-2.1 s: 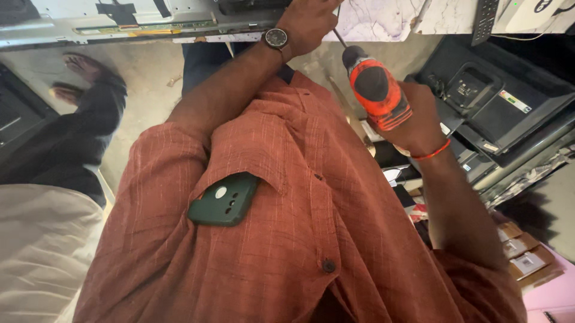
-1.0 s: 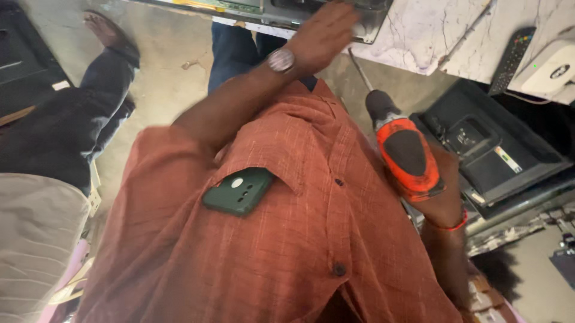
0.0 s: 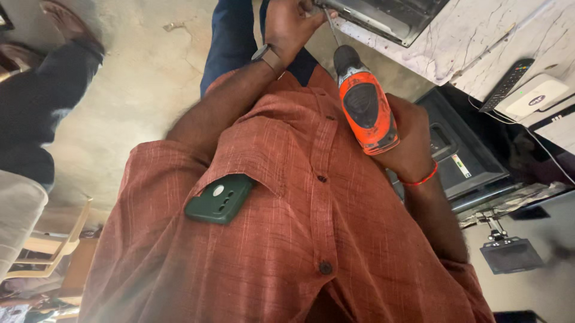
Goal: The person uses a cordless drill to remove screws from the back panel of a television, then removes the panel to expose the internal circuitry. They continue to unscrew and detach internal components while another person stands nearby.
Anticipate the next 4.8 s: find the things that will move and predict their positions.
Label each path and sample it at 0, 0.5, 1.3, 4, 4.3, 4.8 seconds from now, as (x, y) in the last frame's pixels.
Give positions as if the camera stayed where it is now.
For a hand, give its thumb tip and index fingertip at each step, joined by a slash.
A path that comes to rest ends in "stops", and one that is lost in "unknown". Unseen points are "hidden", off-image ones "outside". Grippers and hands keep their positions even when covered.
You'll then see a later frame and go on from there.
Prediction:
orange and black cordless drill: (364, 106) (363, 103) (357, 94) (200, 31) (191, 19) (192, 15)
left hand: (333, 16)/(307, 16) (331, 16)/(307, 17) (322, 11)/(322, 2) outside outside outside
right hand: (354, 121)/(365, 108) (354, 117)/(365, 106) (347, 111)/(363, 97) (201, 61)/(214, 36) (193, 50)/(210, 27) (199, 55)/(218, 29)

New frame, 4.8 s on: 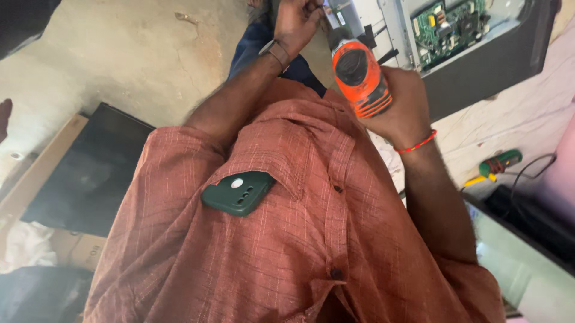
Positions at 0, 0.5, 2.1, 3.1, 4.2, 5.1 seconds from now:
orange and black cordless drill: (358, 74) (374, 93) outside outside (415, 21) (454, 31)
left hand: (324, 10)/(321, 6) outside outside outside outside outside
right hand: (346, 95)/(366, 89) (363, 117)/(376, 100) outside outside (391, 48)/(411, 37) (436, 38)/(450, 36)

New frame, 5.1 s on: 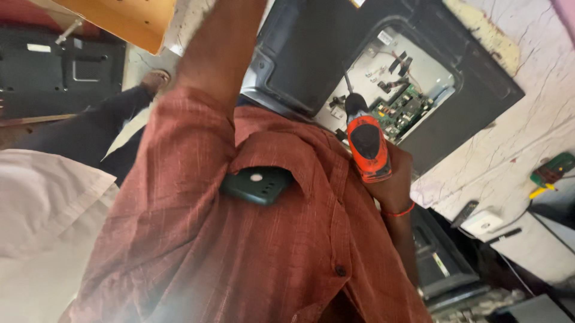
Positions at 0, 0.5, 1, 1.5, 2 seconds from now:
orange and black cordless drill: (367, 144) (313, 96) (289, 92) (283, 90) (273, 82)
left hand: (283, 18)/(271, 7) (269, 46)/(255, 28) (275, 44)/(262, 40) (271, 44)/(264, 32) (260, 39)/(267, 33)
right hand: (356, 152)/(367, 146) (305, 111)/(314, 100) (285, 106)/(294, 91) (275, 104)/(291, 94) (268, 96)/(287, 87)

